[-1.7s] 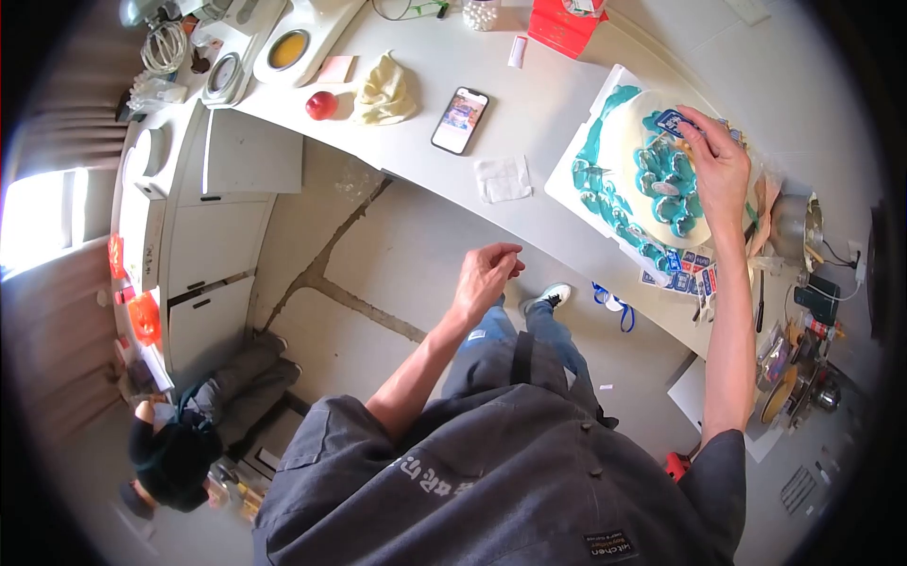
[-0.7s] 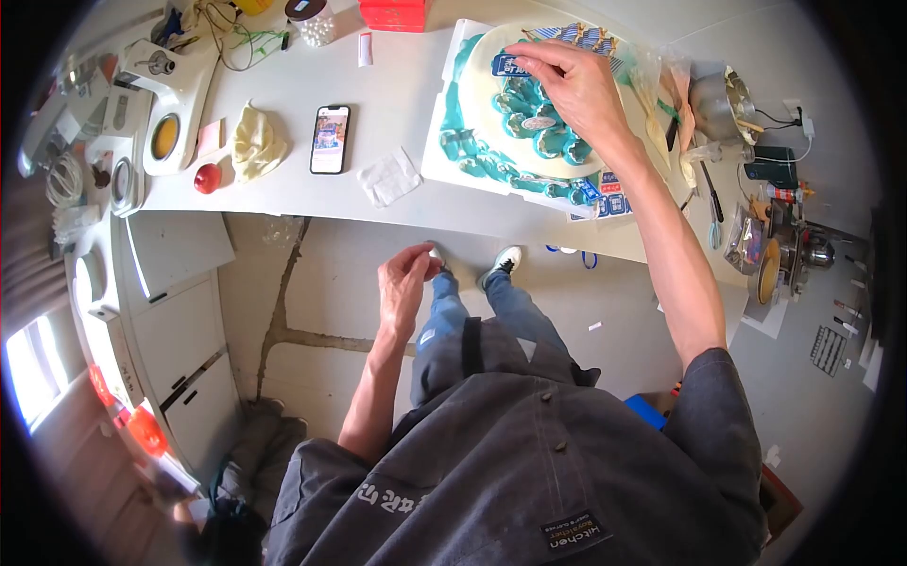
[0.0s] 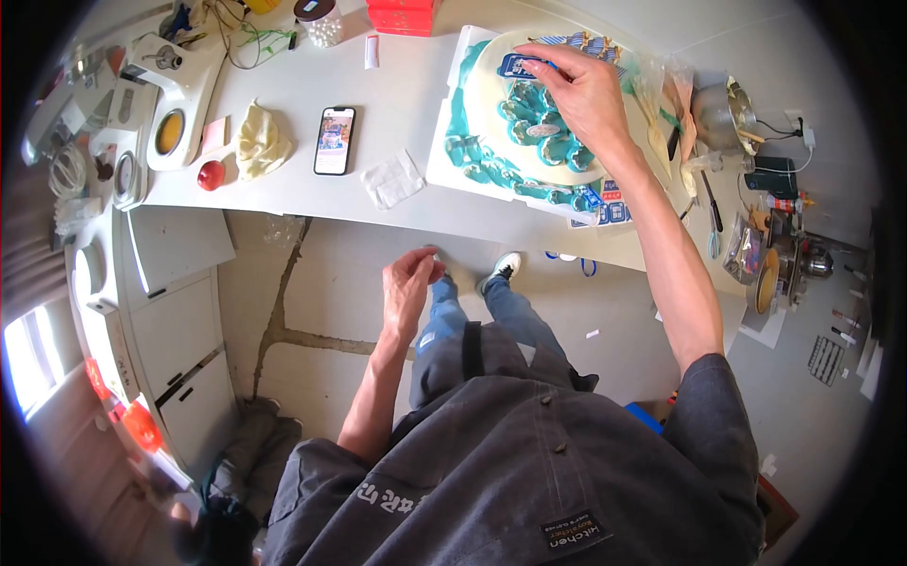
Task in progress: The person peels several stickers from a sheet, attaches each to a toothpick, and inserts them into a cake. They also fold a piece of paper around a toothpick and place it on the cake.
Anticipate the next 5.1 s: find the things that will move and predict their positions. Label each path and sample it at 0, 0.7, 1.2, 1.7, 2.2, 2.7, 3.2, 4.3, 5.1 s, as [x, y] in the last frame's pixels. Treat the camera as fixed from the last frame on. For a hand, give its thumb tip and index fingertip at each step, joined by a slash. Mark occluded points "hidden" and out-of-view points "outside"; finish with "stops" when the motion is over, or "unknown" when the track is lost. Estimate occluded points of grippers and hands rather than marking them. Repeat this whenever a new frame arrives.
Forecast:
blue square cake topper: [517, 67] [509, 87] [507, 91] [506, 94] [504, 94] [516, 79] stops
translucent white adhesive sheet: [393, 181] [393, 181] [393, 181] [393, 181] [393, 181] [393, 181] [393, 181] [393, 181] [402, 203]
left hand: [429, 256]/[436, 251] [434, 258]/[440, 252] [444, 247]/[448, 239] [478, 213]/[471, 192] [478, 209]/[473, 191] [478, 207]/[471, 190] [482, 206]/[478, 182] [382, 232]/[382, 226] [434, 228]/[428, 195]
right hand: [529, 66]/[522, 50] [523, 82]/[518, 75] [522, 85]/[516, 79] [525, 85]/[512, 78] [522, 86]/[512, 79] [535, 73]/[528, 66] outside [553, 315]/[551, 311] [579, 349]/[576, 346]

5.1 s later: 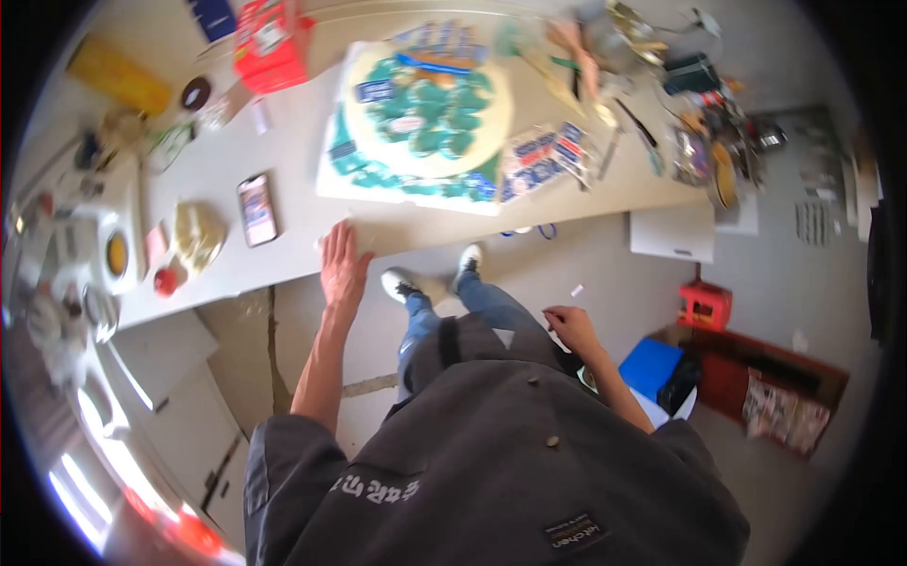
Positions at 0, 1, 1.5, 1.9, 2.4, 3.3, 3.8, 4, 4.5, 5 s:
translucent white adhesive sheet: [333, 243] hidden hidden [584, 193] [581, 221] [434, 327] [466, 316] [475, 326] [452, 339] [462, 336]
wooden toothpick: hidden hidden hidden [613, 109] [590, 145] [476, 305] [500, 311] [501, 313] [514, 337] [528, 330]
left hand: [368, 255]/[350, 228] [462, 277]/[456, 277] [538, 261]/[531, 259] [598, 187]/[589, 183] [591, 226]/[584, 217] [452, 350]/[443, 334] [467, 349]/[459, 321] [461, 353]/[468, 332] [444, 374]/[446, 360] [446, 377]/[455, 361]
right hand: [548, 313]/[546, 312] [623, 162]/[618, 162] [572, 127]/[573, 131] [632, 97]/[626, 99] [587, 208]/[588, 225] [463, 325]/[464, 330] [470, 331]/[468, 329] [476, 339]/[474, 337] [483, 358]/[485, 354] [496, 348]/[498, 343]

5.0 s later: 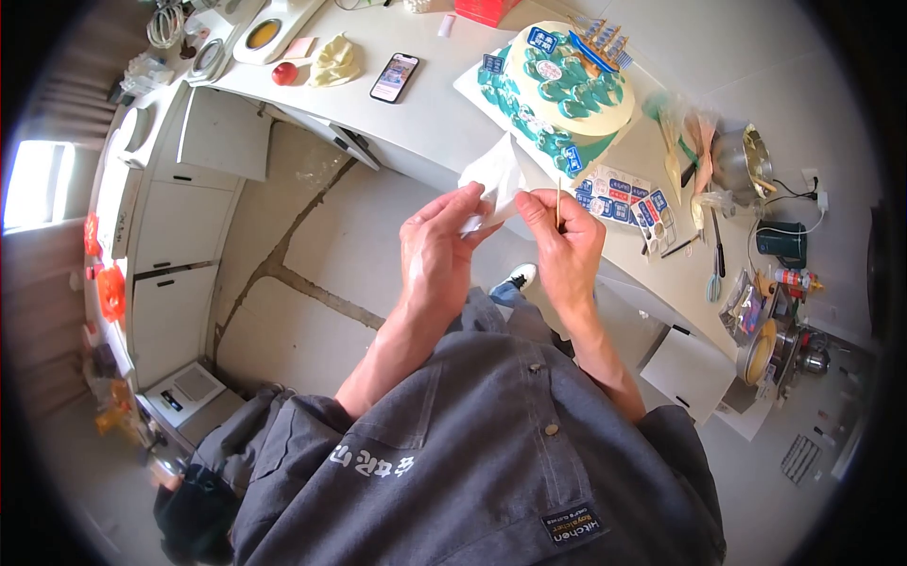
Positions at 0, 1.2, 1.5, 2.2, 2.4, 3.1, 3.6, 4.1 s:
translucent white adhesive sheet: [500, 181] [510, 194] [520, 192] [527, 194] [531, 197] [523, 231] [512, 195] [514, 178]
wooden toothpick: [557, 205] [580, 196] [536, 217] [542, 222] [550, 224] [729, 297] [732, 279] [734, 267]
left hand: [468, 190]/[482, 193] [497, 205]/[504, 203] [505, 202]/[513, 202] [521, 203]/[528, 203] [531, 205]/[537, 205] [554, 246]/[555, 240] [566, 210]/[571, 201] [593, 216]/[605, 206]
right hand: [524, 195]/[525, 206] [584, 224]/[577, 211] [542, 231]/[538, 249] [545, 234]/[550, 235] [557, 235]/[558, 231] [705, 295]/[696, 285] [812, 333]/[814, 336] [720, 267]/[718, 253]

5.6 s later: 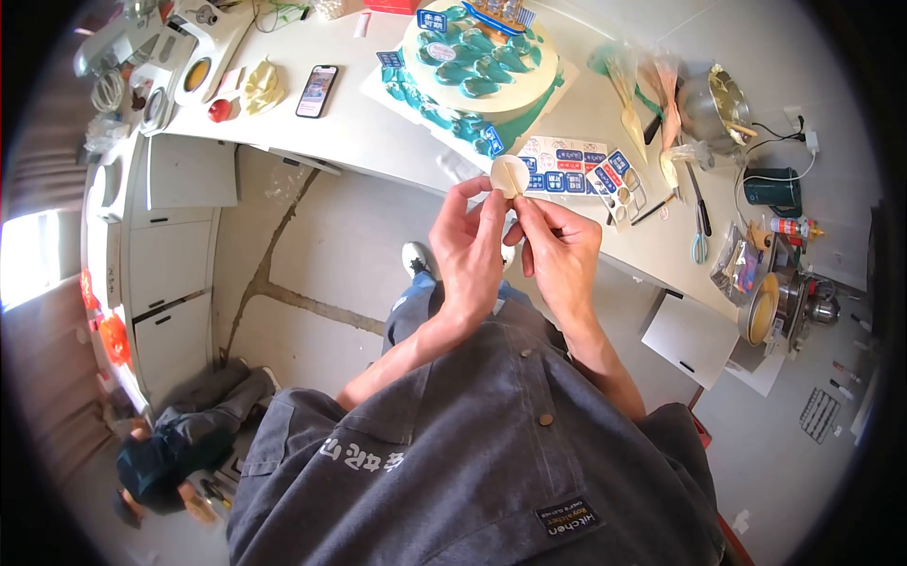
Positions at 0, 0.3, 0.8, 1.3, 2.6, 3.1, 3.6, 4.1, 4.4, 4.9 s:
wooden toothpick: [514, 194] [531, 192] [503, 237] [477, 205] hidden hidden [452, 210] [443, 206] [433, 199] [416, 198]
round white sticker with red print: [509, 175] [537, 159] [493, 179] [472, 179] [509, 185] [509, 191] [504, 173] [503, 164] [489, 163] [474, 157]
left hand: [498, 194]/[499, 187] [461, 184]/[477, 170] [470, 177]/[472, 174] [459, 182]/[470, 193] [489, 205]/[488, 205] [483, 213]/[484, 211] [438, 225]/[452, 224] [422, 231]/[438, 231] [412, 229]/[430, 229] [395, 225]/[413, 225]
right hand: [523, 201]/[506, 206] [547, 191]/[521, 202] [505, 209]/[480, 225] [487, 224]/[472, 214] [506, 186]/[507, 177] [484, 201]/[488, 179] [457, 203]/[469, 172] [437, 213]/[441, 202] [418, 215]/[424, 209] [448, 191]/[459, 170]

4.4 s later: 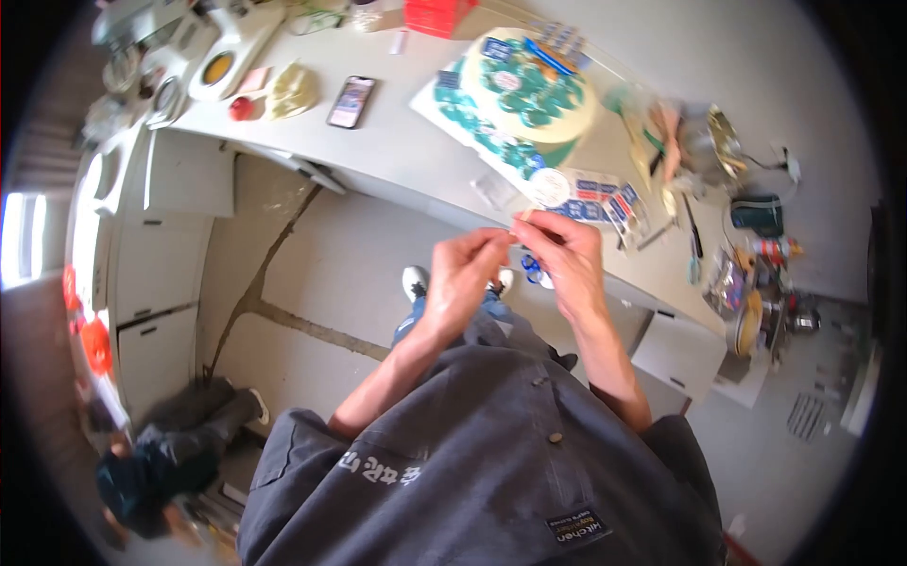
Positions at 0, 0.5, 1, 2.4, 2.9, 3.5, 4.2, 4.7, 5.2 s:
wooden toothpick: [526, 215] [510, 213] [506, 213] [553, 63] [539, 79] hidden hidden hidden hidden
round white sticker with red print: [548, 188] [535, 181] [531, 189] [573, 54] [552, 72] [535, 92] stops
left hand: [503, 241]/[514, 243] [492, 236]/[501, 238] [487, 234]/[498, 240] [435, 236]/[442, 235] unknown
right hand: [517, 228]/[516, 223] [550, 208]/[550, 191] [538, 191]/[541, 172] [578, 56]/[578, 42] [561, 70]/[558, 58] [543, 90]/[540, 80] stops

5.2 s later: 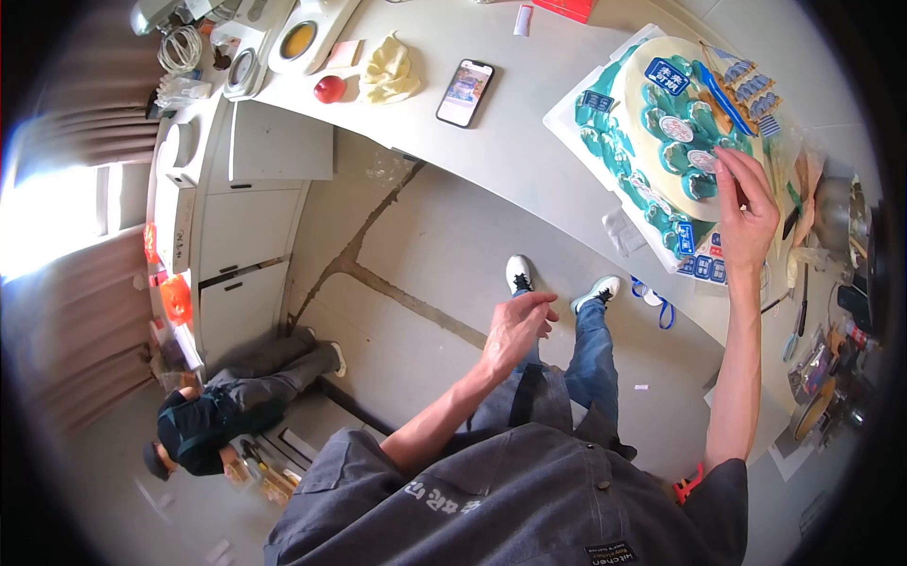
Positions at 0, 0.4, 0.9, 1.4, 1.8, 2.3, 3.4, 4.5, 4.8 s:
translucent white adhesive sheet: [624, 231] [624, 231] [624, 231] [618, 236] [622, 240] [642, 236] [636, 234] [578, 381] [574, 404]
left hand: [545, 304]/[555, 298] [545, 304]/[556, 298] [548, 301]/[554, 292] [625, 271]/[639, 246] [621, 267]/[639, 257] [623, 264]/[635, 253] [620, 259]/[624, 252] [540, 415]/[548, 420] [523, 426]/[540, 431]
right hand: [721, 165]/[719, 149] [730, 171]/[729, 155] [727, 296]/[733, 281] [643, 390]/[640, 381] [722, 385]/[719, 377] [780, 274]/[777, 273] [817, 288]/[812, 285] [645, 381]/[619, 389] [621, 414]/[614, 421]

